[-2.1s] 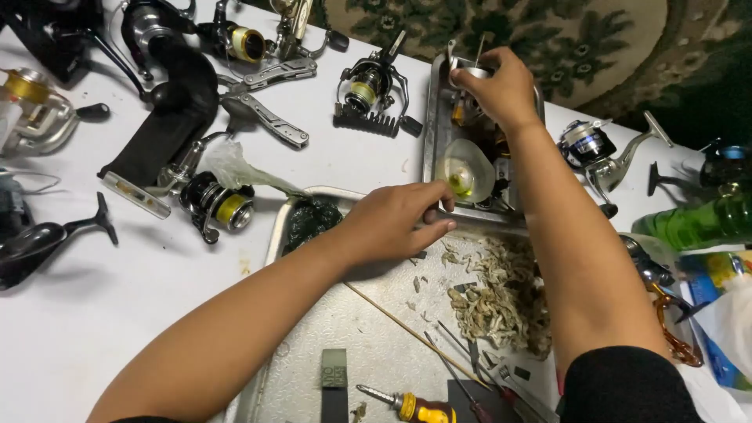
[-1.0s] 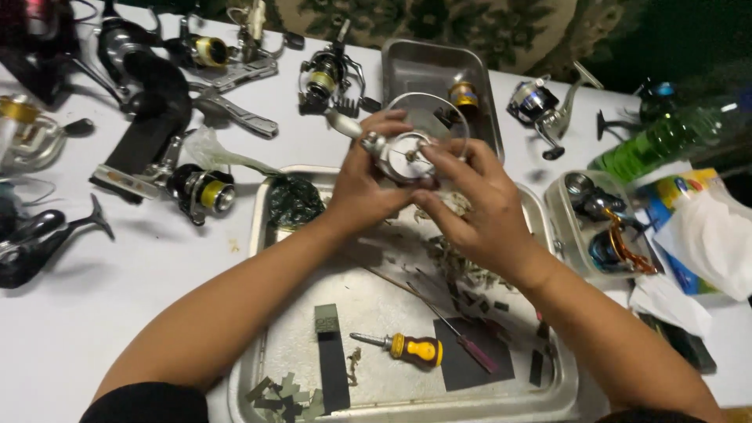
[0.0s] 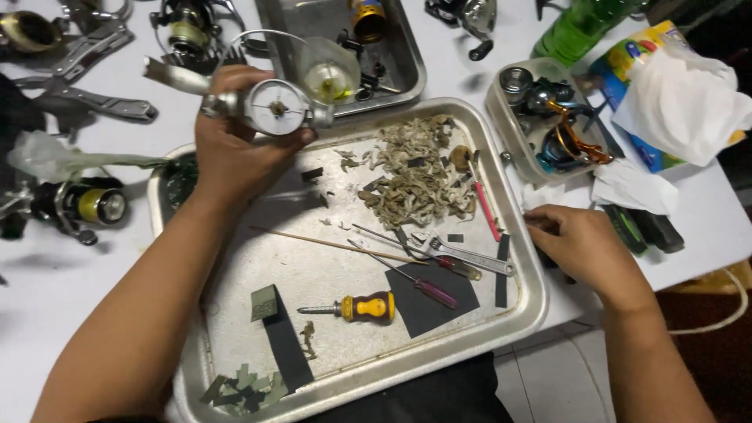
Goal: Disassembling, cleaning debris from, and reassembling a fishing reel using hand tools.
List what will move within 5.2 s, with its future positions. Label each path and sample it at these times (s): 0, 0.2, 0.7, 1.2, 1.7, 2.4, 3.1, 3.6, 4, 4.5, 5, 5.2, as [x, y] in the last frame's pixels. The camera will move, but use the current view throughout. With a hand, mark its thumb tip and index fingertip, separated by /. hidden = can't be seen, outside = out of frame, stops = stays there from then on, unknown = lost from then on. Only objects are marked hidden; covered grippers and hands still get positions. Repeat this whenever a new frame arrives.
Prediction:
silver spinning reel body: [268, 108] [271, 111] [276, 104] [279, 101] [277, 96] [294, 110] [295, 112] [298, 116] [290, 110] [290, 105] [300, 122] [307, 129]
long steel ring wrench: [515, 188] [517, 190] [555, 188] [496, 144] [389, 166] [379, 183] [367, 190] [366, 195] [343, 210] [303, 226] [388, 188] [395, 191]
small brass rotor nut: [277, 108] [282, 110] [286, 102] [290, 103] [292, 98] hidden hidden hidden hidden hidden hidden hidden
left hand: [310, 128]/[267, 79] [313, 135]/[269, 78] [315, 135]/[273, 79] [320, 136]/[262, 50] [314, 132]/[283, 73] [327, 142]/[296, 78] [324, 135]/[284, 78] [326, 140]/[288, 79] [312, 118]/[272, 86] [317, 122]/[276, 80] [325, 147]/[299, 91] [332, 153]/[306, 95]
right hand: [526, 228]/[524, 218] [533, 230]/[533, 231] [561, 198]/[558, 192] [504, 171]/[502, 158] [402, 184]/[388, 178] [385, 187]/[380, 190] [370, 201]/[351, 203] [368, 202]/[350, 210] [338, 214]/[328, 227] [305, 227]/[281, 238] [389, 191]/[373, 192] [395, 190]/[378, 195]

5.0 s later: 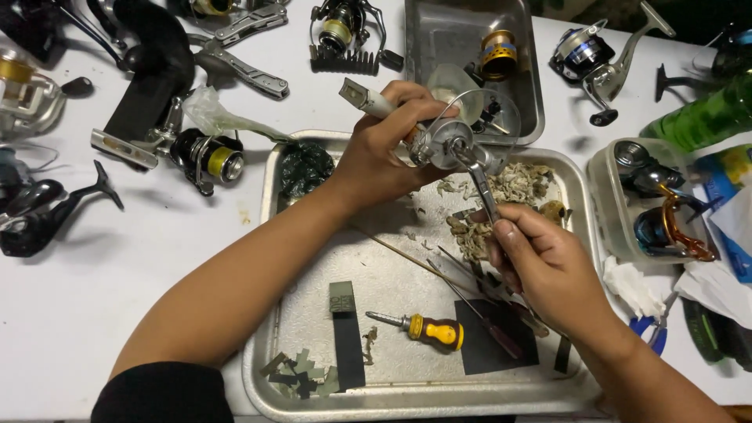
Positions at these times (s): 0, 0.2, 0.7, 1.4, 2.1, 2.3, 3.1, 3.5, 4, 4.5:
silver spinning reel body: [441, 141] [443, 149] [447, 154] [430, 120] [435, 131] [433, 130] [455, 159] stops
long steel ring wrench: [496, 223] [500, 228] [519, 224] [500, 241] [615, 275] [605, 259] hidden hidden hidden hidden
left hand: [453, 169]/[453, 114] [455, 176]/[457, 119] [456, 185]/[464, 124] [454, 151]/[441, 93] [458, 158]/[445, 103] [457, 159]/[441, 103] [449, 189]/[459, 135] [448, 195]/[454, 143] stops
right hand: [499, 227]/[477, 223] [503, 227]/[480, 226] [522, 222]/[504, 221] [505, 256]/[477, 260] [620, 283]/[616, 288] [614, 272]/[610, 274] [468, 172]/[481, 161] [469, 167]/[485, 161] [462, 166]/[486, 170] [469, 167]/[484, 164]

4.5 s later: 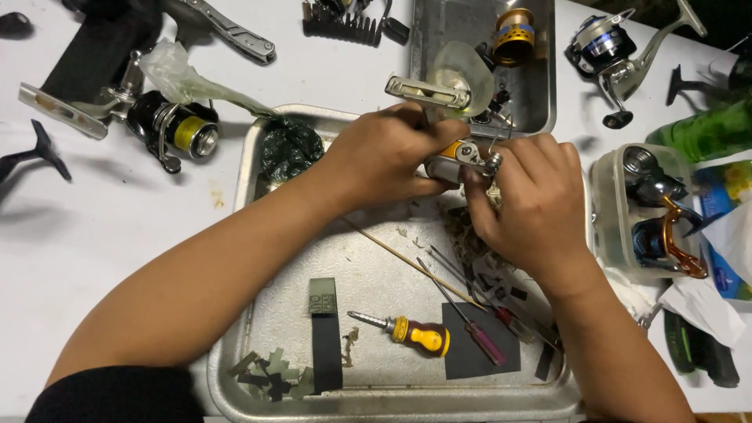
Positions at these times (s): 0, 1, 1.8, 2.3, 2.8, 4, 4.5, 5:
silver spinning reel body: [458, 157] [457, 159] [459, 161] [458, 161] [455, 159] [410, 72] [405, 70] [403, 70]
small brass rotor nut: hidden hidden hidden hidden hidden [610, 105] [574, 113] [557, 146]
left hand: [447, 189]/[459, 134] [458, 186]/[456, 139] [446, 188]/[458, 139] [450, 191]/[459, 138] [453, 192]/[458, 134] [438, 117]/[412, 55] [432, 118]/[403, 60] [432, 113]/[404, 55]
right hand: [474, 168]/[492, 166] [470, 175]/[490, 165] [472, 176]/[494, 173] [469, 172]/[490, 173] [478, 173]/[497, 162] [613, 119]/[606, 99] [573, 123]/[571, 122] [559, 148]/[556, 147]

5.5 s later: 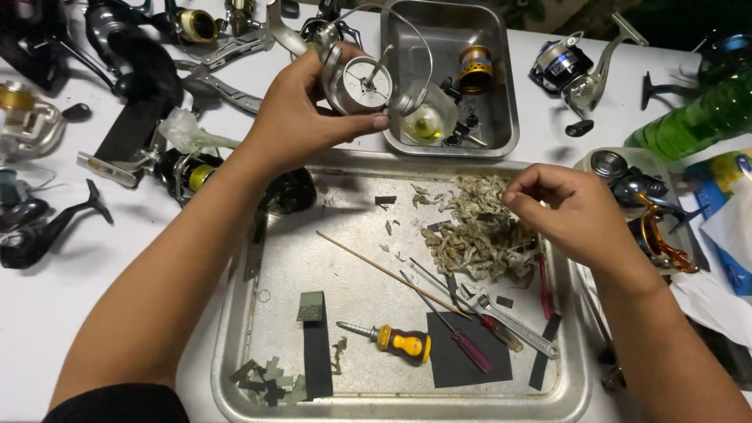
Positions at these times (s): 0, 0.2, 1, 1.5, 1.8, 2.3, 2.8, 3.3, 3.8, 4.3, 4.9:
silver spinning reel body: [357, 82] [368, 72] [433, 28] [436, 41] [438, 44] [425, 52] stops
small brass rotor nut: [506, 197] hidden hidden hidden hidden [474, 179] [424, 159] [396, 132] [393, 131] [390, 131] [416, 156]
small dark sandpaper piece: hidden hidden hidden hidden hidden hidden hidden [478, 137] [435, 107] [423, 119] [426, 149]
left hand: [384, 126]/[363, 62] [395, 110]/[368, 46] [450, 53]/[425, 28] [452, 56]/[424, 17] [453, 56]/[428, 39] [477, 191]/[484, 168] [421, 173]/[427, 156] [396, 146]/[402, 125] [391, 144]/[395, 119] [391, 141]/[395, 127] [413, 166]/[415, 151]
right hand: [508, 197]/[504, 202] [519, 209]/[515, 215] [498, 280]/[497, 283] [498, 274]/[495, 277] [523, 248]/[518, 249] [476, 178]/[474, 183] [488, 229]/[481, 219] [485, 143]/[480, 133] [444, 112]/[438, 103] [437, 120]/[436, 122] [438, 157]/[430, 149]

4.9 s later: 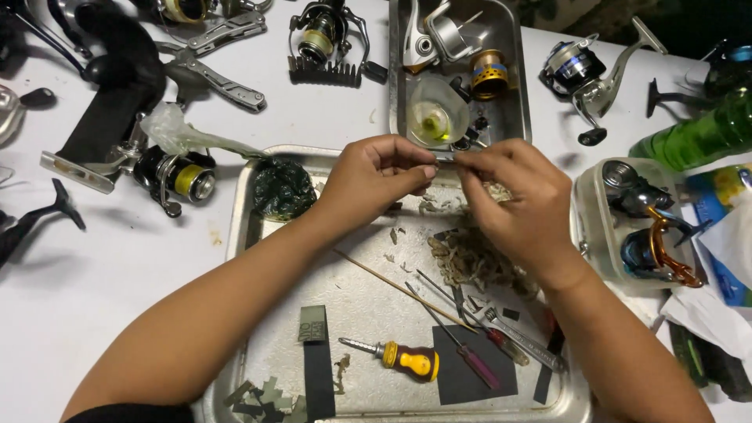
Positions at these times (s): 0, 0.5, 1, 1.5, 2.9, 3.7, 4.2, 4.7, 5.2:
small brass rotor nut: [435, 165] [448, 179] [449, 182] [448, 180] [451, 184] [450, 187] [451, 187] [452, 185] [454, 179]
small dark sandpaper piece: [447, 159] [453, 173] [452, 177] [453, 174] [454, 192] [454, 182] [456, 179] [453, 177] [455, 170]
left hand: [432, 176]/[433, 159] [440, 186]/[453, 155] [437, 186]/[454, 138] [439, 184]/[453, 151] [447, 189]/[455, 192] [446, 187]/[455, 183] [448, 187]/[458, 186] [451, 191]/[461, 188] [448, 183]/[454, 176]
right hand: [459, 167]/[453, 159] [450, 188]/[454, 167] [449, 186]/[454, 172] [453, 178]/[457, 167] [460, 185]/[450, 164] [460, 181]/[453, 178] [468, 178]/[456, 181] [470, 177]/[460, 183] [465, 175]/[459, 176]

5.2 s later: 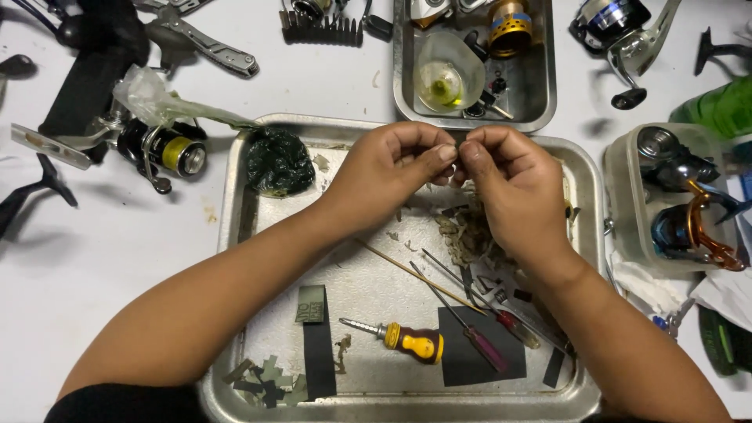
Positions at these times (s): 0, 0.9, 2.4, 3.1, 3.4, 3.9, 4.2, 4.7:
small dark sandpaper piece: [459, 140] [456, 140] [455, 139] [458, 141] [457, 142] [458, 142] [461, 144] [488, 126]
right hand: [471, 145]/[464, 147] [471, 139]/[459, 142] [470, 140]/[463, 147] [474, 141]/[465, 146] [467, 146]/[462, 149] [468, 149]/[465, 143] [466, 147]/[465, 143] [496, 128]/[489, 134]

